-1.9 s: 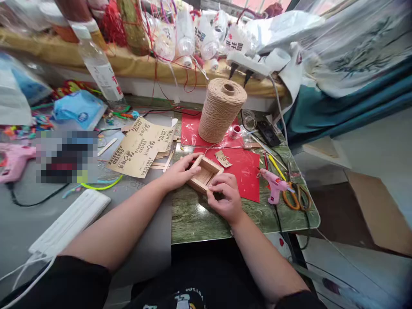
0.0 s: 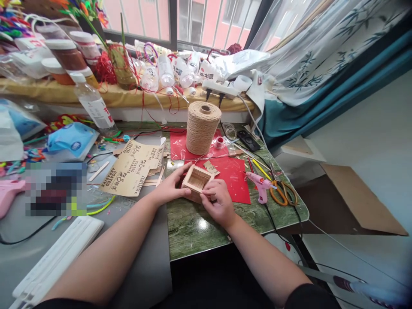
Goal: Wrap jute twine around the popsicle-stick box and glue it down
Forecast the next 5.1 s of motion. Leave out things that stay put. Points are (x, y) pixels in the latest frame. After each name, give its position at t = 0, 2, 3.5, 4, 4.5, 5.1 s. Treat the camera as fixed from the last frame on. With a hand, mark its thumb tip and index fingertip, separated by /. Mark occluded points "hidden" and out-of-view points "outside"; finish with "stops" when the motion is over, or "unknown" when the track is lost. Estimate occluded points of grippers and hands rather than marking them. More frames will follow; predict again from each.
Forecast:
popsicle-stick box: (197, 183) (199, 179) (198, 177) (192, 169) (191, 169) (184, 165)
left hand: (192, 193)/(193, 164) (194, 198)/(186, 166) (193, 185)/(189, 159) (196, 185)/(181, 155) (195, 188)/(182, 160) (179, 172)/(172, 155)
right hand: (203, 196)/(203, 195) (199, 195)/(209, 166) (196, 195)/(211, 170) (205, 183)/(204, 176) (204, 185)/(199, 179) (219, 169)/(223, 160)

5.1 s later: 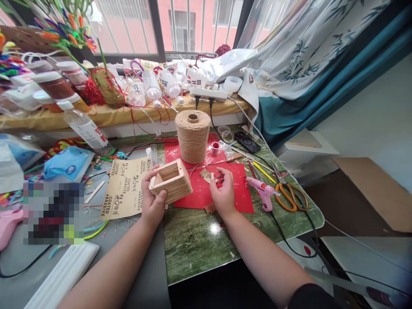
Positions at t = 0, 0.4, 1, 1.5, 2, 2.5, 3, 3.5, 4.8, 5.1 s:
popsicle-stick box: (171, 182) (187, 198) (178, 181) (186, 184) (185, 186) (187, 184) (192, 186) (188, 184) stops
loose strand of jute twine: (209, 165) (210, 170) (200, 161) (201, 177) (198, 178) (203, 182) (214, 181) (209, 185) (210, 177) (208, 176)
left hand: (165, 190)/(158, 172) (182, 211)/(177, 189) (168, 191)/(164, 179) (189, 197)/(181, 181) (180, 200)/(182, 186) (190, 200)/(194, 195) (182, 197)/(188, 191) (191, 194)/(191, 194) (179, 202)/(179, 205) (179, 203)/(179, 207)
right hand: (213, 179)/(216, 169) (212, 175)/(211, 168) (202, 165)/(198, 164) (203, 182)/(196, 180) (201, 183)/(196, 181) (200, 183)/(197, 183) (206, 181)/(200, 180) (201, 187)/(196, 186) (202, 182)/(199, 180) (204, 181)/(199, 180)

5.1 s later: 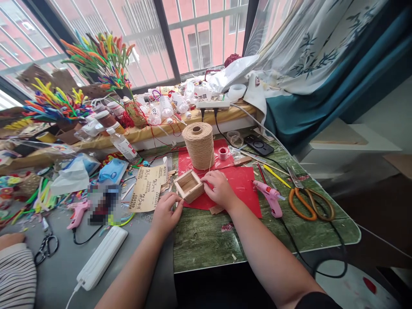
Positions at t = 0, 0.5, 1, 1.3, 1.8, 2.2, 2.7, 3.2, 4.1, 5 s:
popsicle-stick box: (189, 186) (189, 186) (187, 186) (189, 186) (189, 185) (183, 184) (193, 190) (193, 199) stops
spool of jute twine: (199, 146) (199, 146) (199, 146) (199, 146) (199, 146) (199, 146) (199, 146) (199, 146) (199, 145) (184, 146)
loose strand of jute twine: (203, 179) (202, 180) (202, 179) (208, 175) (210, 174) (219, 168) (213, 172) (212, 181) (229, 180) hidden
left hand: (182, 201)/(183, 205) (181, 199)/(181, 203) (184, 205)/(186, 205) (182, 204)/(184, 205) (194, 201)/(177, 178) (170, 187)/(182, 184) (189, 203)/(179, 188) (195, 213)/(182, 191) (202, 146)/(200, 124) (195, 123)/(180, 116)
right hand: (205, 183)/(200, 183) (200, 188)/(200, 184) (198, 190)/(199, 184) (207, 181)/(203, 178) (210, 177)/(207, 177) (220, 171)/(217, 169) (214, 174)/(212, 173) (210, 183)/(210, 186) (232, 174)/(227, 187) unknown

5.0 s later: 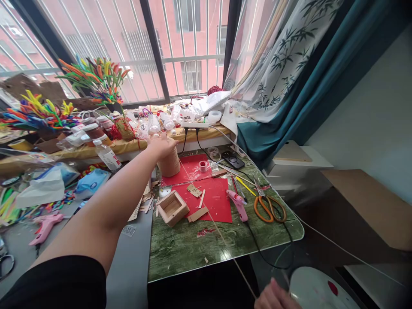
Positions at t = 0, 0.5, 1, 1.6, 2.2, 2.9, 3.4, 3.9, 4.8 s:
popsicle-stick box: (173, 209) (173, 209) (176, 205) (183, 241) (184, 232) (185, 234) (187, 235) (185, 234) (179, 238)
loose strand of jute twine: hidden hidden (220, 245) (214, 224) (210, 223) (216, 223) (216, 223) (216, 222) (211, 219)
left hand: (178, 140)/(166, 133) (176, 144)/(165, 136) (177, 219)/(172, 191) (182, 248)/(183, 219) (186, 241)/(185, 212) (187, 241)/(189, 226) (187, 242)/(190, 221) (185, 237)/(187, 217) (171, 224)/(176, 214)

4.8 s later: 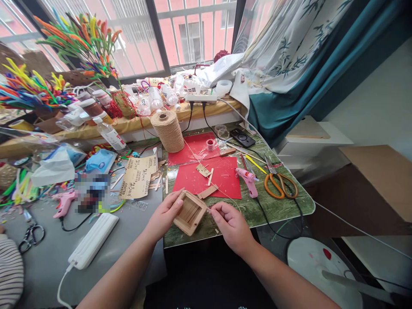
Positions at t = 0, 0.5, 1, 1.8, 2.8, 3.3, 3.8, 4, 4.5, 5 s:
popsicle-stick box: (190, 213) (191, 213) (191, 211) (189, 212) (185, 216) (182, 224) (180, 246) (192, 253) (208, 250) (202, 225)
loose strand of jute twine: (223, 195) (221, 195) (223, 194) (222, 194) (217, 190) (211, 191) (210, 199) (213, 199) (213, 195) (219, 195)
left hand: (182, 199)/(186, 191) (185, 206)/(186, 189) (186, 205)/(186, 188) (180, 199)/(182, 189) (182, 202)/(193, 201) (187, 207)/(201, 205) (192, 213)/(202, 217) (188, 223)/(207, 226) (208, 249)/(222, 228) (204, 231)/(212, 212)
right hand: (213, 211)/(211, 216) (205, 214)/(208, 208) (198, 216)/(201, 227) (212, 207)/(210, 214) (215, 208)/(210, 204) (214, 213)/(211, 208) (213, 225)/(213, 223) (214, 229)/(213, 228) (214, 215)/(207, 216) (211, 222)/(205, 212)

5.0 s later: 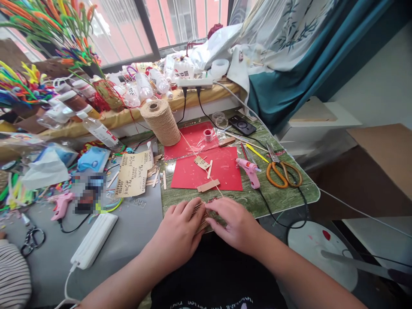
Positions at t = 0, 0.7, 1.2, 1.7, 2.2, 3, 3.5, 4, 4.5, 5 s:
popsicle-stick box: (202, 223) (197, 223) (197, 222) (199, 215) (194, 210) (187, 212) (187, 210) (188, 209) (188, 211) (190, 215)
loose strand of jute twine: (218, 191) (215, 195) (215, 195) (219, 193) (210, 191) (214, 194) (212, 193) (207, 191) stops
left hand: (204, 229)/(211, 208) (202, 228)/(208, 207) (199, 226)/(205, 211) (199, 223)/(202, 204) (193, 213)/(194, 198) (180, 200)/(182, 190) (180, 197)/(184, 192) (181, 197)/(186, 191) (183, 198)/(187, 193) (197, 201)/(203, 199)
right hand: (210, 219)/(203, 210) (206, 220)/(199, 220) (207, 221)/(199, 219) (209, 219)/(202, 206) (206, 217)/(211, 221) (210, 213)/(209, 218) (209, 208)/(206, 209) (208, 206)/(203, 200) stops

